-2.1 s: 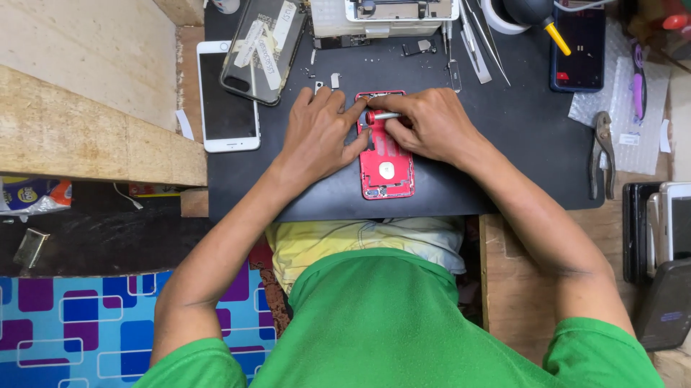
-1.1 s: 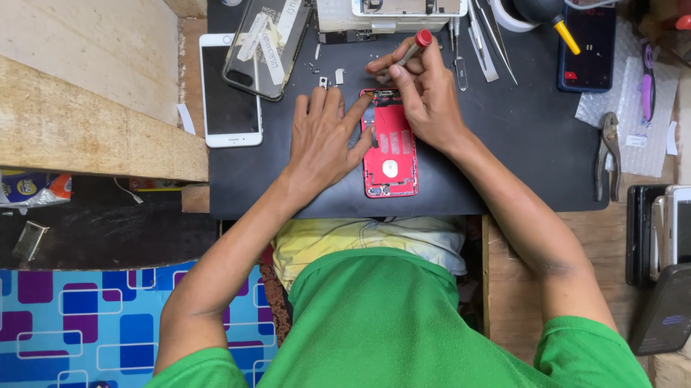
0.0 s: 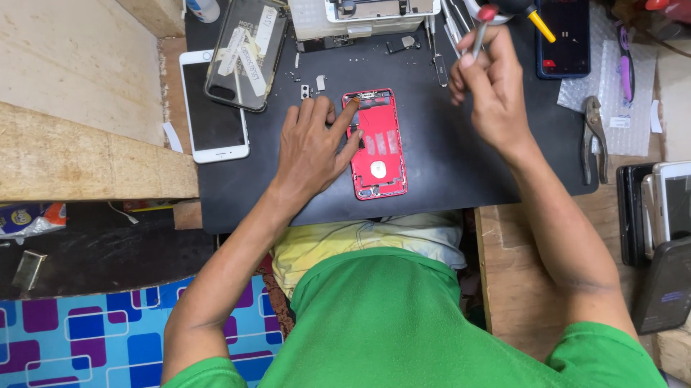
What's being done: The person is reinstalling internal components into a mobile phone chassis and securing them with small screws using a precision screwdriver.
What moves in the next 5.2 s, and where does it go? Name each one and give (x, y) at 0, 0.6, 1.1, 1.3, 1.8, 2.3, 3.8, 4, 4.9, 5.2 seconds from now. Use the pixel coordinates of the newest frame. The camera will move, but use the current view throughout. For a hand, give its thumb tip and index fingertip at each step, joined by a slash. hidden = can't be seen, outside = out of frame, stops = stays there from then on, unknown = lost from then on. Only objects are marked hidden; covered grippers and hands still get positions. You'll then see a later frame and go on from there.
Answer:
red-capped precision screwdriver: (477, 43) (397, 118) (393, 110) (392, 111) (387, 103) (383, 102) (524, 47) (513, 61) stops
left hand: (359, 131)/(355, 102) (369, 143)/(354, 120) (367, 146)/(356, 119) (366, 146)/(357, 118) (365, 144)/(356, 117) (364, 145)/(355, 117) (432, 185)/(362, 97) (424, 170)/(360, 106) (364, 185)/(385, 105) (359, 179)/(384, 97)
right hand: (463, 55)/(465, 52) (394, 127)/(386, 100) (390, 124)/(386, 98) (391, 125)/(382, 98) (389, 121)/(378, 98) (391, 120)/(376, 98) (505, 63)/(512, 50) (489, 80)/(494, 68) (444, 88)/(449, 50) (442, 84)/(439, 49)

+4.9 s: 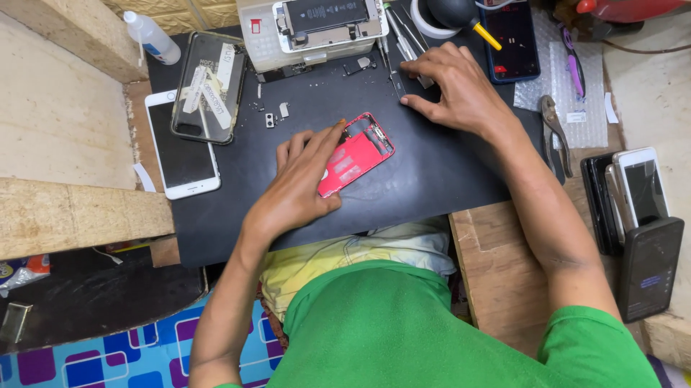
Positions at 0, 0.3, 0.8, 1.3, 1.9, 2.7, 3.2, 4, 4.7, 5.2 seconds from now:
small black rectangular phone component: (397, 84) (396, 83) (406, 82) (406, 118) (380, 152) (383, 132) (390, 146) (390, 142) (383, 150) (381, 153)
left hand: (335, 202)/(344, 125) (329, 197)/(342, 117) (323, 192)/(336, 118) (321, 194)/(333, 115) (358, 183)/(347, 121) (372, 127)/(371, 124) (391, 126)/(373, 109) (362, 137)/(366, 138) (369, 136)/(362, 137) (364, 136)/(371, 133)
right hand: (402, 102)/(402, 66) (400, 99)/(393, 66) (403, 103)/(412, 71) (405, 124)/(410, 101) (380, 146)/(376, 141) (386, 141)/(397, 133) (391, 145)/(386, 118) (388, 137)/(387, 127) (381, 138)/(376, 133) (378, 144)/(373, 137)

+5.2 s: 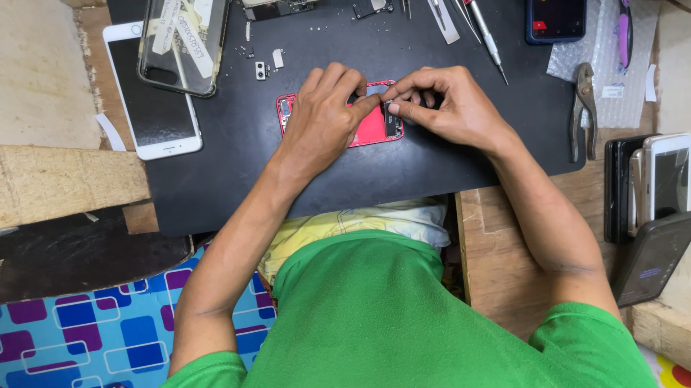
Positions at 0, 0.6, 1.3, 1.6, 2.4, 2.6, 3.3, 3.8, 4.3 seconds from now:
left hand: (373, 97)/(381, 93) (374, 99)/(380, 94) (367, 99)/(372, 94) (370, 98)/(370, 94) (364, 102)/(372, 91) (372, 108)/(385, 100) (392, 119)/(390, 117) stops
right hand: (388, 108)/(383, 99) (388, 107)/(383, 100) (388, 105)/(382, 99) (395, 99)/(391, 90) (391, 128)/(388, 112) (402, 124)/(398, 112) (400, 136)/(401, 128) stops

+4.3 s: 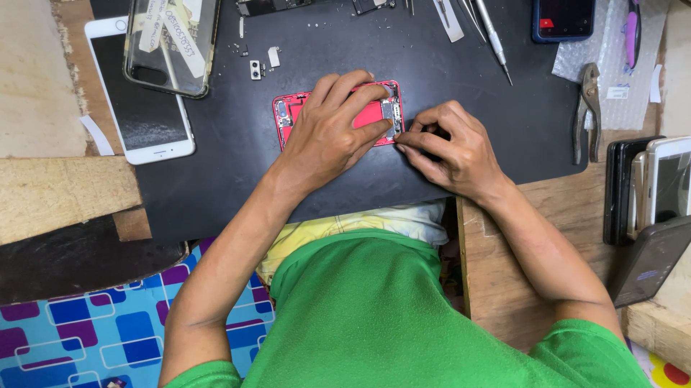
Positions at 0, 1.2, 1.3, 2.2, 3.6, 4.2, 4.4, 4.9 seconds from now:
left hand: (391, 125)/(389, 123) (392, 130)/(400, 125) (391, 130)/(401, 126) (388, 118)/(382, 109) (371, 90)/(372, 91) (389, 108)/(385, 107) (388, 110)/(384, 109) (389, 120)/(384, 107)

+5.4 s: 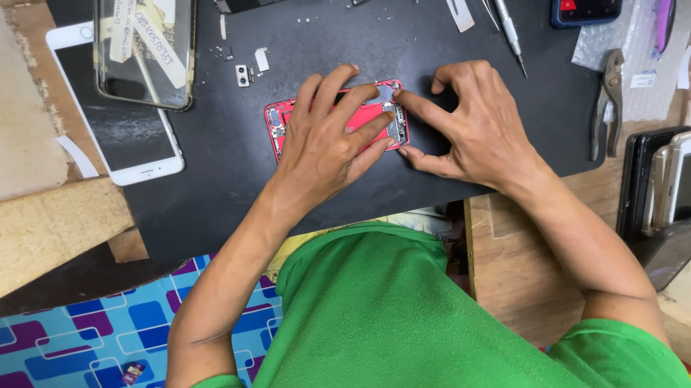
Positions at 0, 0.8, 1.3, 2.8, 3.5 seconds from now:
right hand: (399, 144)/(399, 91) (392, 152)/(397, 94) (396, 149)/(402, 105) (402, 149)/(404, 138) (401, 148)/(402, 141)

